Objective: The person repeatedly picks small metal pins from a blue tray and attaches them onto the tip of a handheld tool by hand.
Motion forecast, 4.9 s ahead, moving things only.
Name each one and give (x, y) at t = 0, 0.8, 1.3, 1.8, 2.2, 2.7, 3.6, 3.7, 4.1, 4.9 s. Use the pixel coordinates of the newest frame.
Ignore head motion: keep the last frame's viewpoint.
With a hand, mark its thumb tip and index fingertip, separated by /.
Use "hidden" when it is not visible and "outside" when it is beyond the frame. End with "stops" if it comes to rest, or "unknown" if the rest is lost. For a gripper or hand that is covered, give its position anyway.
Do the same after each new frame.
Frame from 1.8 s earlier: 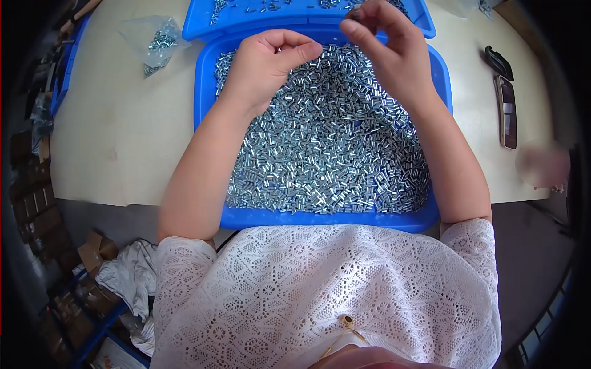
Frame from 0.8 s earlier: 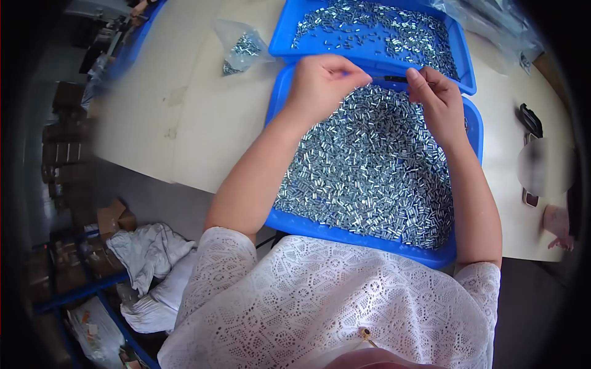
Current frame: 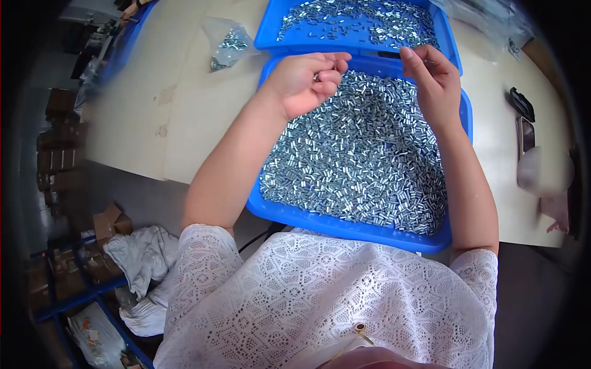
black handheld tool with metal tip: (392, 55) (369, 60) (366, 59) (361, 61) (377, 63) (371, 58) (376, 63) (377, 62) (373, 68) (376, 71)
small silver metal pin: hidden hidden hidden (341, 51) (358, 56) (359, 54) (365, 57) (360, 54) (360, 66) (364, 70)
left hand: (333, 58)/(347, 59) (340, 49)/(348, 59) (334, 45)/(342, 54) (330, 42)/(339, 47) (353, 52)/(352, 53) (352, 48)/(352, 48) (358, 52)/(359, 55) (352, 47)/(357, 54) (357, 64)/(354, 63) (362, 75)/(360, 66)
right hand: (401, 51)/(403, 63) (379, 63)/(383, 66) (371, 66)/(379, 64) (364, 69)/(372, 80) (375, 60)/(374, 66) (373, 54)/(371, 64) (378, 62)/(372, 72) (380, 60)/(373, 72) (373, 71)/(376, 68) (378, 74)/(384, 70)

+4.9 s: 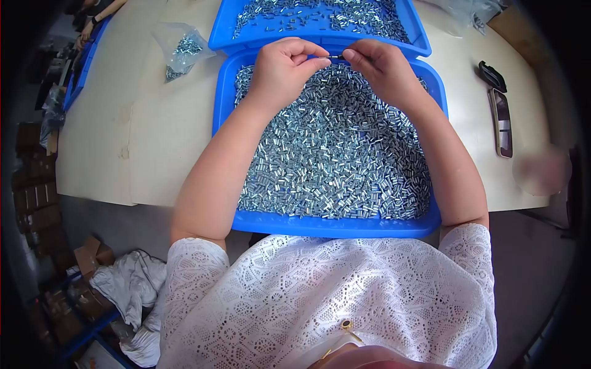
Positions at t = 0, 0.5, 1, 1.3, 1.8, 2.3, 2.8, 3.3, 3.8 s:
black handheld tool with metal tip: (343, 57) (350, 62) (362, 59) (362, 56) (361, 54) (352, 40) (345, 49) (340, 46) (346, 50)
left hand: (328, 63)/(325, 54) (327, 66)/(324, 58) (328, 64)/(324, 58) (331, 68)/(327, 59) (331, 60)/(328, 68) (324, 51)/(322, 48) (326, 58)/(322, 49) (323, 52)/(316, 47) (327, 54)/(322, 49)
right hand: (345, 60)/(350, 55) (340, 60)/(343, 58) (342, 66)/(343, 58) (347, 62)/(348, 52) (356, 56)/(360, 49) (357, 41)/(356, 35) (352, 44)/(351, 51) (363, 27)/(347, 51) (352, 43)/(346, 61)

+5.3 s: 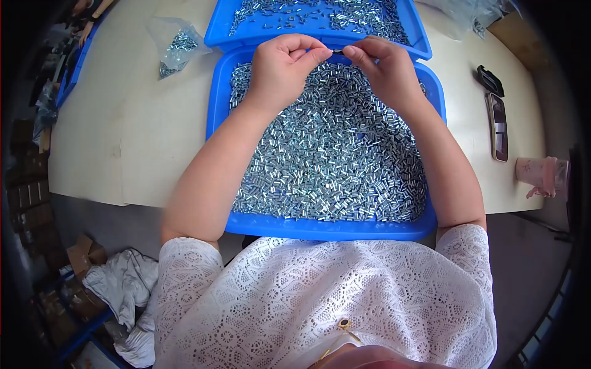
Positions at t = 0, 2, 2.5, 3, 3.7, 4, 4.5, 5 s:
left hand: (328, 54)/(322, 51) (330, 54)/(319, 55) (328, 55)/(317, 58) (296, 44)/(303, 40) (311, 45)/(317, 47) (309, 42)/(317, 46) (333, 66)/(317, 61) (332, 69)/(315, 63)

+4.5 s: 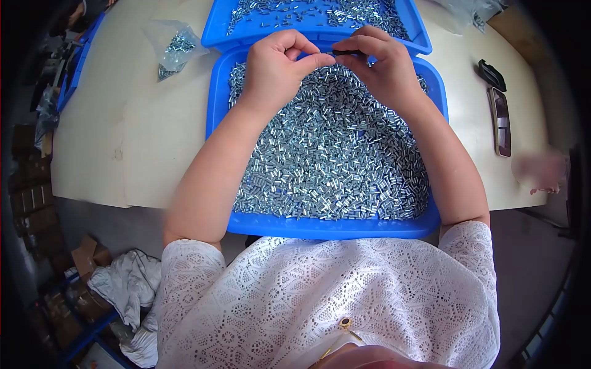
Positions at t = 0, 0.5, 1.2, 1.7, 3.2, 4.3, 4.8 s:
black handheld tool with metal tip: (347, 53) (347, 53) (345, 59) (342, 56) (339, 54) stops
right hand: (343, 60)/(340, 47) (343, 58)/(340, 48) (339, 61)/(339, 60) (345, 55)/(343, 57) (338, 63)/(339, 52) (339, 60)/(339, 58) (339, 61)/(339, 59)

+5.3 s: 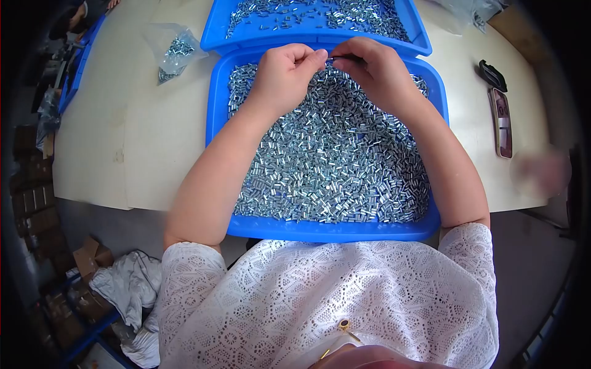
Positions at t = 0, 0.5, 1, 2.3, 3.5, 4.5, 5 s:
black handheld tool with metal tip: (346, 57) (346, 58) (346, 59) (337, 59) (346, 46) (346, 39) (343, 40)
left hand: (326, 60)/(321, 66) (328, 60)/(320, 62) (328, 60)/(318, 63) (325, 56)/(322, 65) (325, 56)/(321, 55) (319, 44)/(312, 51) (305, 55)/(314, 48)

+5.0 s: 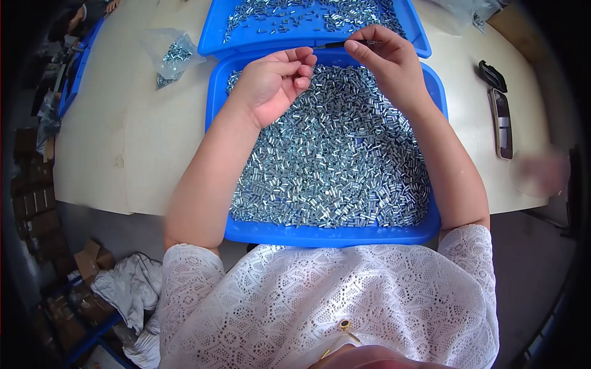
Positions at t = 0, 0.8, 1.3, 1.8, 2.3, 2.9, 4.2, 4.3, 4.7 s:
black handheld tool with metal tip: (341, 44) (341, 44) (341, 44) (341, 45) (342, 52) (337, 60) (351, 53) (362, 45) (338, 48)
left hand: (303, 60)/(312, 52) (297, 53)/(315, 55) (305, 58)/(319, 53) (308, 51)/(312, 55) (327, 71)/(306, 69) (326, 76)/(300, 70) (313, 58)/(314, 68) (313, 59)/(315, 68) (309, 49)/(315, 61)

